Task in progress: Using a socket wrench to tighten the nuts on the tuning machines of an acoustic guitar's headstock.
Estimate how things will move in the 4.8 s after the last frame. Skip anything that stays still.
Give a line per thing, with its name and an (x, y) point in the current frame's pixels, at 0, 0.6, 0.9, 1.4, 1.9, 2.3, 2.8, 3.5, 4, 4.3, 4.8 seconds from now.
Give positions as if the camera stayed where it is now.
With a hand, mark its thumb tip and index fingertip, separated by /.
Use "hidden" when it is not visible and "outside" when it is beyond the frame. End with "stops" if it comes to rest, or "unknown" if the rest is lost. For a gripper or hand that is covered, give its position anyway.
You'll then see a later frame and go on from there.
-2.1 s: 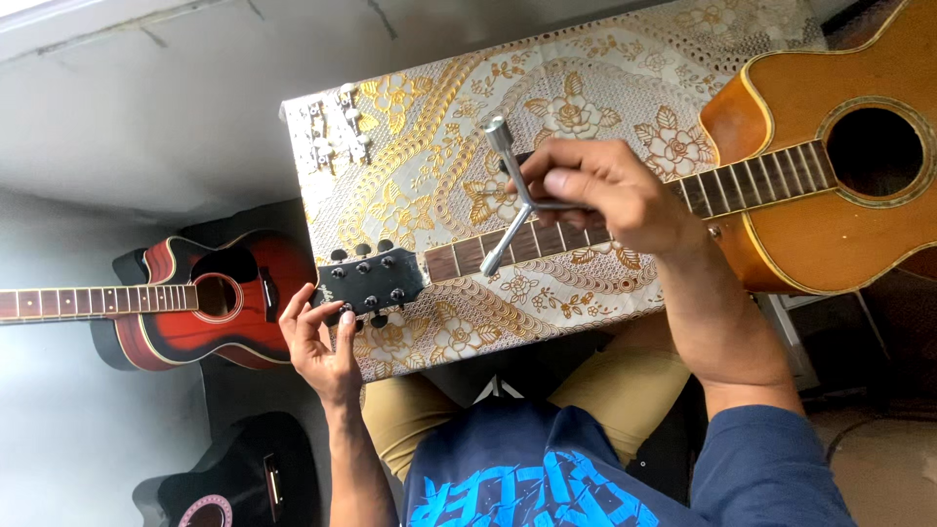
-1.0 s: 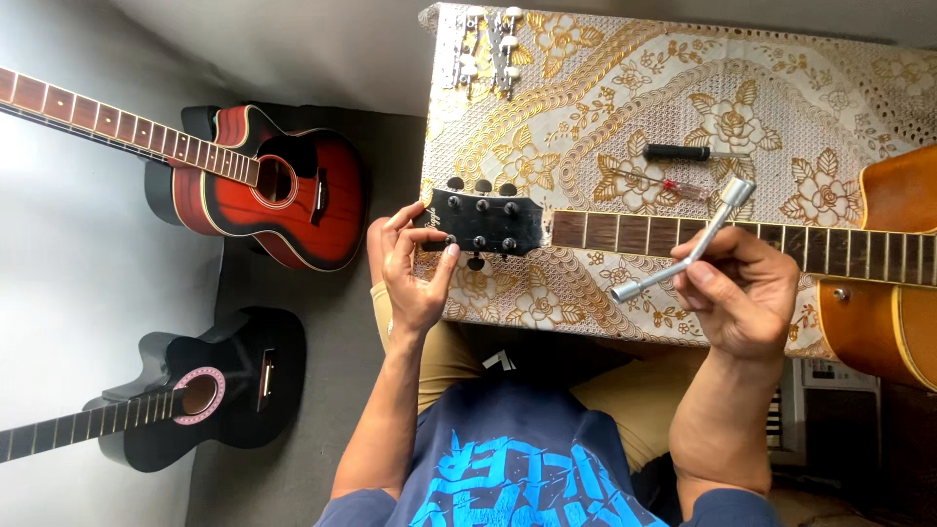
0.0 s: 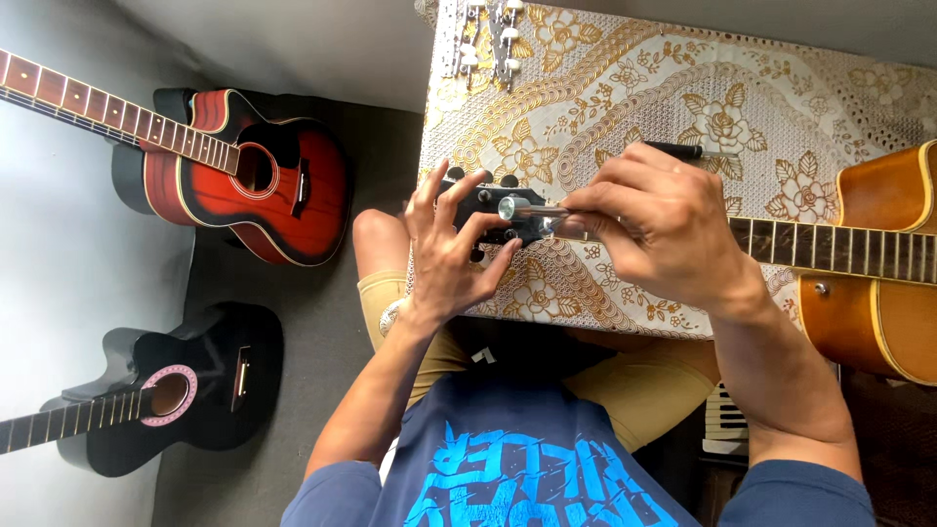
silver Y-shaped socket wrench: (553, 214) (530, 206) (525, 205) (515, 207) (504, 225) (505, 226) (504, 241) (499, 223) (491, 226) (497, 223) (489, 225)
left hand: (518, 239)/(502, 223) (511, 241)/(508, 220) (518, 249)/(517, 236) (505, 227)/(509, 224) (505, 237)/(502, 226) (508, 237)/(505, 226) (512, 241)/(509, 231) (505, 235)/(515, 229) (498, 237)/(499, 228) stops
right hand: (559, 212)/(568, 206) (542, 211)/(539, 199) (558, 200)/(519, 178) (525, 207)/(517, 202) (510, 211)/(518, 225) (510, 214)/(519, 229) (519, 212)/(520, 232) (526, 240)/(514, 219) (494, 228)/(490, 230) stops

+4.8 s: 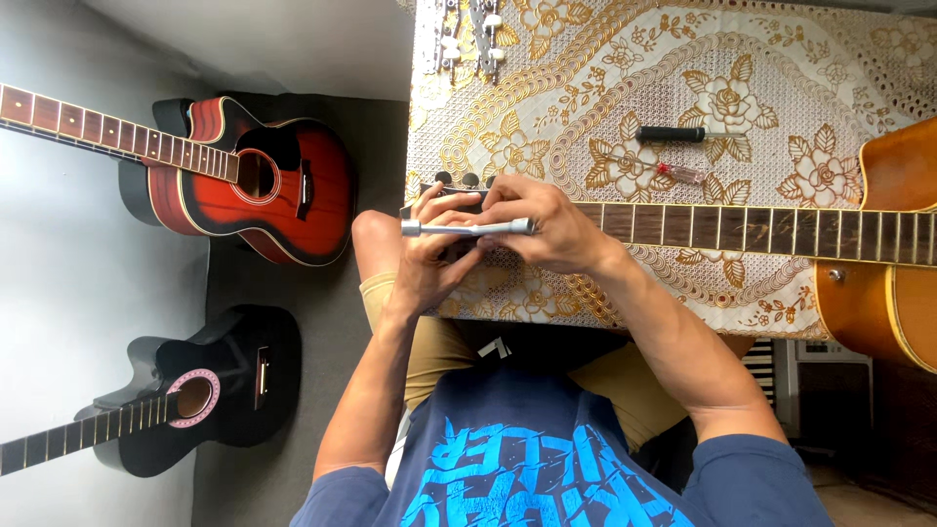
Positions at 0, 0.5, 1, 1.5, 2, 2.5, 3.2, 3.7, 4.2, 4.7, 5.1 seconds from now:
silver Y-shaped socket wrench: (477, 230) (486, 218) (490, 194) (491, 190) (485, 197) (487, 195) (491, 196) (489, 196) (490, 196) (493, 194) (480, 205)
left hand: (492, 241)/(486, 235) (494, 229)/(491, 222) (495, 208)/(490, 194) (495, 206)/(491, 195) (494, 211)/(491, 199) (494, 211)/(490, 200) (493, 209)/(492, 195) (493, 211)/(493, 200) (494, 214)/(494, 194) stops
right hand: (481, 235)/(479, 235) (481, 224)/(479, 219) (489, 197)/(490, 195) (484, 200)/(488, 195) (483, 202)/(485, 197) (487, 203)/(487, 202) (488, 203)/(490, 201) (486, 204)/(489, 205) (484, 201)/(489, 207) (518, 195)/(539, 175) (480, 202)/(491, 194)

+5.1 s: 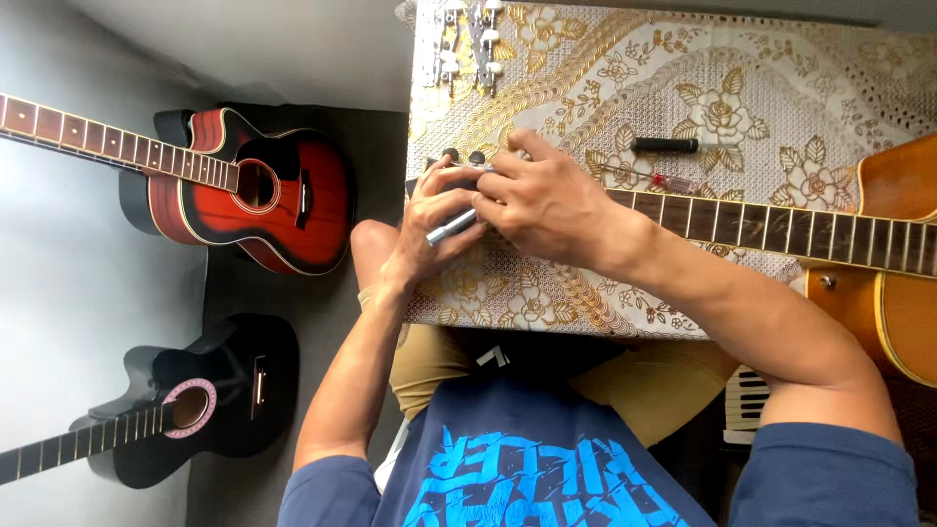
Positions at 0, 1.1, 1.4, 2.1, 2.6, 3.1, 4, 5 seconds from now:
left hand: (493, 219)/(485, 200) (490, 215)/(490, 215) (487, 215)/(487, 215) (473, 208)/(484, 211) (474, 210)/(482, 203) (476, 206)/(482, 198) (480, 212)/(485, 221) (484, 213)/(483, 217)
right hand: (478, 208)/(489, 200) (498, 188)/(455, 211) (491, 199)/(469, 205) (478, 203)/(481, 195) (485, 192)/(477, 183) (485, 200)/(486, 210) (484, 221)/(463, 209) (485, 218)/(467, 216)

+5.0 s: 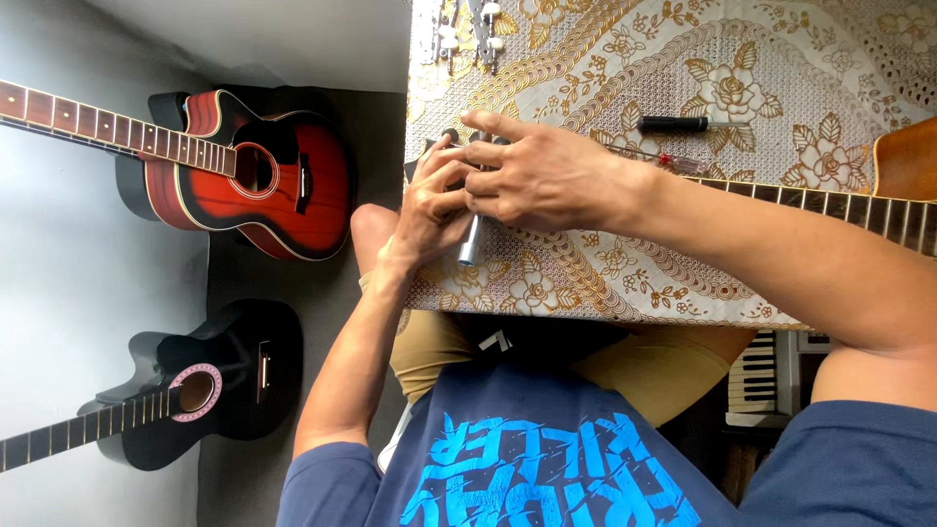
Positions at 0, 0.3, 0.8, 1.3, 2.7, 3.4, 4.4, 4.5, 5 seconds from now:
silver Y-shaped socket wrench: (479, 202) (478, 202) (469, 204) (473, 192) (483, 188) (484, 193) (543, 149) (537, 148) (527, 145)
left hand: (486, 197)/(486, 201) (489, 198)/(488, 201) (488, 194)/(486, 200) (486, 196)/(492, 196) (482, 193)/(490, 198) (484, 193)/(491, 197) (471, 208)/(468, 183) (474, 200)/(468, 180) (470, 196)/(472, 182)
right hand: (487, 201)/(469, 200) (478, 195)/(470, 196) (471, 198)/(474, 188) (481, 179)/(480, 173) (481, 198)/(473, 191) (478, 190)/(472, 188) (536, 153)/(535, 150) (528, 154)/(528, 150) (511, 152)/(511, 154)

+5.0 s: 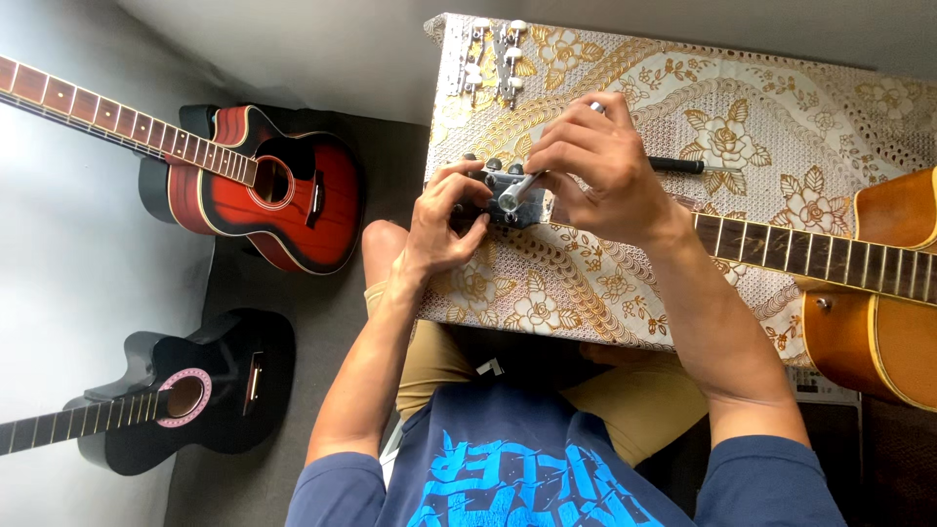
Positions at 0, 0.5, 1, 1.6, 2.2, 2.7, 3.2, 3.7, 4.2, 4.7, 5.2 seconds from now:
silver Y-shaped socket wrench: (542, 167) (532, 155) (531, 150) (632, 140) (638, 150) (640, 151) (638, 151) (638, 153) (635, 154) (482, 195) (457, 201)
left hand: (484, 212)/(486, 199) (483, 213)/(486, 201) (477, 219)/(481, 195) (484, 221)/(485, 193) (483, 220)/(487, 196) (487, 218)/(484, 192) (486, 218)/(487, 180) (488, 217)/(490, 175) (483, 217)/(487, 170) (448, 199)/(472, 188) (459, 202)/(463, 205)
right hand: (526, 173)/(527, 174) (520, 147)/(521, 149) (515, 152)/(515, 154) (621, 134)/(630, 136) (627, 142)/(637, 143) (626, 141)/(637, 144) (625, 144)/(637, 147) (626, 145)/(637, 146) (623, 148)/(635, 148) (486, 182)/(479, 191) (455, 199)/(461, 199)

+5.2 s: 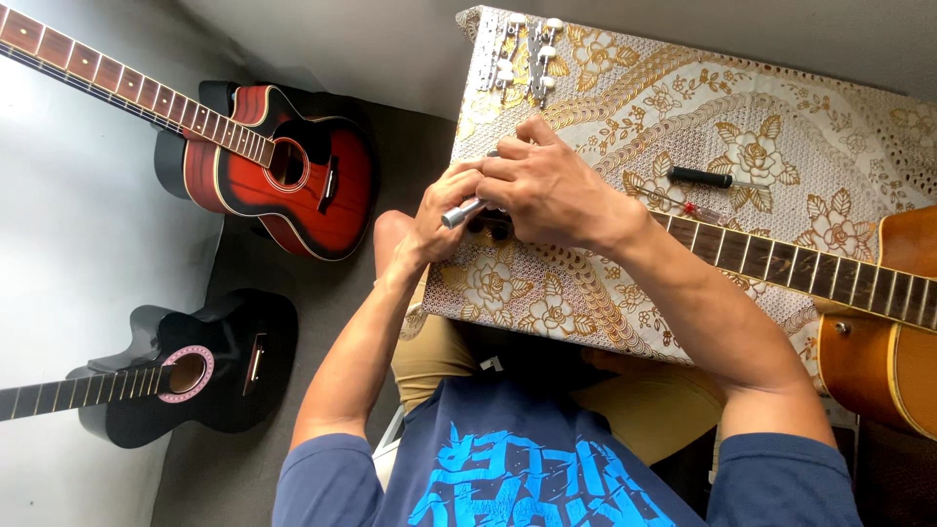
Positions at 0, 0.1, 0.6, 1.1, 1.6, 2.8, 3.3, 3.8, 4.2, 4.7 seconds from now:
left hand: (486, 201)/(488, 204) (487, 199)/(487, 204) (482, 195)/(484, 203) (506, 214)/(495, 201) stops
right hand: (481, 197)/(487, 197) (483, 197)/(489, 197) (494, 192)/(483, 205) (491, 196)/(490, 198) (507, 197)/(503, 193) (491, 205)/(492, 200) (494, 189)/(505, 182) (478, 178)/(518, 192) (496, 209)/(499, 208) (494, 203)/(496, 203)

